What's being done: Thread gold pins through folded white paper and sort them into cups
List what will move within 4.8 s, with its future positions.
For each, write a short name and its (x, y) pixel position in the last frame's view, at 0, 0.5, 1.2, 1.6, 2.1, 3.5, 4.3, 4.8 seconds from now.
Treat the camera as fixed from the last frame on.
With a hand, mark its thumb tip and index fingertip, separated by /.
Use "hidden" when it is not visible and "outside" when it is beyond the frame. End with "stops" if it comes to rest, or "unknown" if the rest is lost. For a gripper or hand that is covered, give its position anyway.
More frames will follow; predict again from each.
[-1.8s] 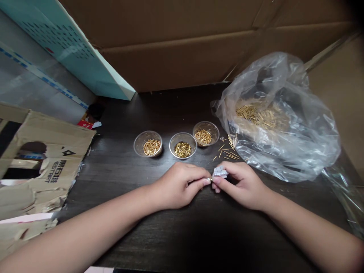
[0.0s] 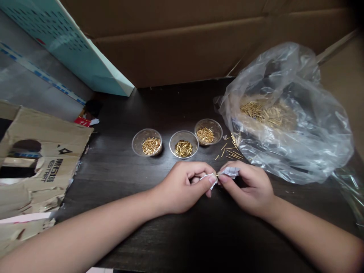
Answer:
folded grey-white paper: (229, 172) (229, 173) (224, 183) (222, 184) (225, 175) (230, 181) stops
left hand: (219, 179)/(217, 185) (217, 180)/(216, 187) (212, 180)/(214, 186) (205, 185)/(211, 184) (211, 182)/(214, 182) (218, 181)/(216, 187) (220, 182)/(217, 189) (221, 185)/(218, 189)
right hand: (220, 177)/(222, 180) (220, 177)/(222, 180) (222, 182)/(216, 183) (222, 184)/(218, 186) (219, 179)/(218, 179) (222, 181)/(221, 184) (221, 181)/(222, 184) (221, 180)/(220, 182)

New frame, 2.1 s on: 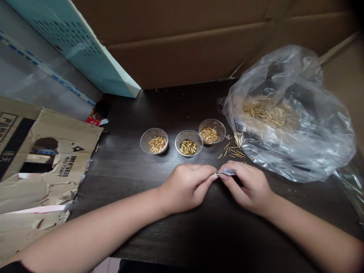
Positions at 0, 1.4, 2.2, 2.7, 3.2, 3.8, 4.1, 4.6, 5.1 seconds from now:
folded grey-white paper: (227, 172) (233, 178) (232, 177) (232, 176) (232, 179) (233, 178) (232, 178) (231, 172) (230, 174)
left hand: (214, 179)/(217, 178) (221, 177)/(219, 184) (223, 178)/(220, 185) (224, 180)/(221, 185) (225, 183)/(221, 188) (224, 180)/(221, 188) (223, 183)/(219, 188) (217, 177)/(217, 183) (218, 176)/(217, 183)

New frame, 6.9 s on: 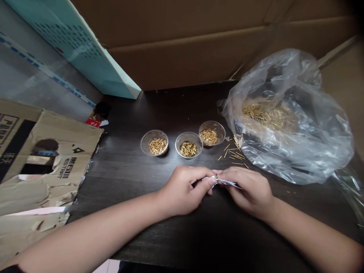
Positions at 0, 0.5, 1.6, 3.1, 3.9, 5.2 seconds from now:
folded grey-white paper: (227, 183) (226, 180) (226, 181) (217, 186) (217, 185) (220, 191)
small folded white paper: (213, 180) (211, 180) (212, 181) (210, 199) (213, 196) hidden
left hand: (215, 181)/(215, 190) (216, 183)/(217, 187) (216, 182)/(215, 187) (215, 194)/(210, 190) (214, 191)/(210, 189) (208, 189)/(210, 189)
right hand: (225, 181)/(218, 182) (221, 181)/(220, 184) (224, 182)/(219, 184) (224, 190)/(221, 193) (226, 193)/(221, 193) (222, 190)/(215, 188)

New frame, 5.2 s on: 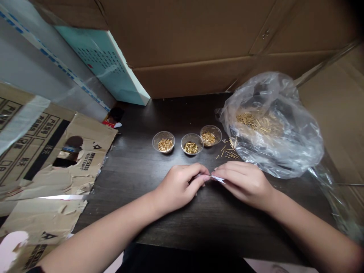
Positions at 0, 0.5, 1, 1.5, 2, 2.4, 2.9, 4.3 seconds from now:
folded grey-white paper: (217, 178) (214, 177) (225, 171) (223, 176) (221, 175) (220, 174) (222, 174) (221, 180)
small folded white paper: hidden hidden (202, 175) (212, 187) (211, 186) (210, 187) (206, 184) (204, 182)
left hand: (208, 177)/(209, 179) (206, 178)/(207, 181) (208, 177)/(208, 176) (218, 182)/(212, 185) (216, 182)/(213, 186) (217, 183)/(212, 187) (212, 182)/(209, 184) (209, 183)/(209, 185)
right hand: (219, 178)/(213, 176) (216, 178)/(211, 179) (219, 176)/(219, 180) (215, 180)/(216, 182) (213, 178)/(213, 181) (213, 178)/(212, 180) (217, 180)/(221, 185) (217, 182)/(215, 184)

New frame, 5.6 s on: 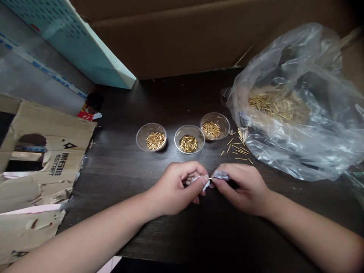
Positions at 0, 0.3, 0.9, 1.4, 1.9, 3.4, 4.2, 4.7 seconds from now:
folded grey-white paper: (221, 175) (221, 173) (218, 176) (216, 178) (217, 174) (216, 181) (214, 181) (209, 176)
small folded white paper: (202, 182) (203, 182) (200, 182) (200, 182) (201, 180) (199, 189) (198, 188) (193, 184)
gold pin: (210, 178) (211, 176) (209, 177) (209, 179) (209, 176) (207, 187) (206, 187) (201, 181)
left hand: (210, 180)/(208, 184) (210, 180)/(207, 184) (206, 183)/(205, 186) (205, 184)/(204, 187) (207, 182)/(205, 186) (204, 193)/(202, 194) (202, 192)/(200, 194) (199, 186)/(196, 190)
right hand: (216, 181)/(216, 186) (215, 178)/(216, 185) (215, 180)/(214, 183) (215, 182)/(215, 185) (213, 180)/(215, 185) (210, 191)/(224, 198) (208, 188)/(223, 196) (203, 184)/(213, 190)

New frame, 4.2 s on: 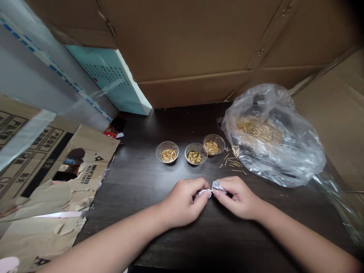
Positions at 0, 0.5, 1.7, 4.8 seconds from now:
folded grey-white paper: (218, 187) (213, 182) (222, 167) (238, 169)
small folded white paper: (205, 193) (202, 189) hidden (192, 191)
left hand: (209, 195)/(208, 198) (207, 190)/(204, 194) (166, 148)/(165, 153) (210, 189)/(208, 187)
right hand: (213, 192)/(226, 199) (210, 189)/(218, 194) (218, 173)/(219, 182) (224, 171)/(224, 176)

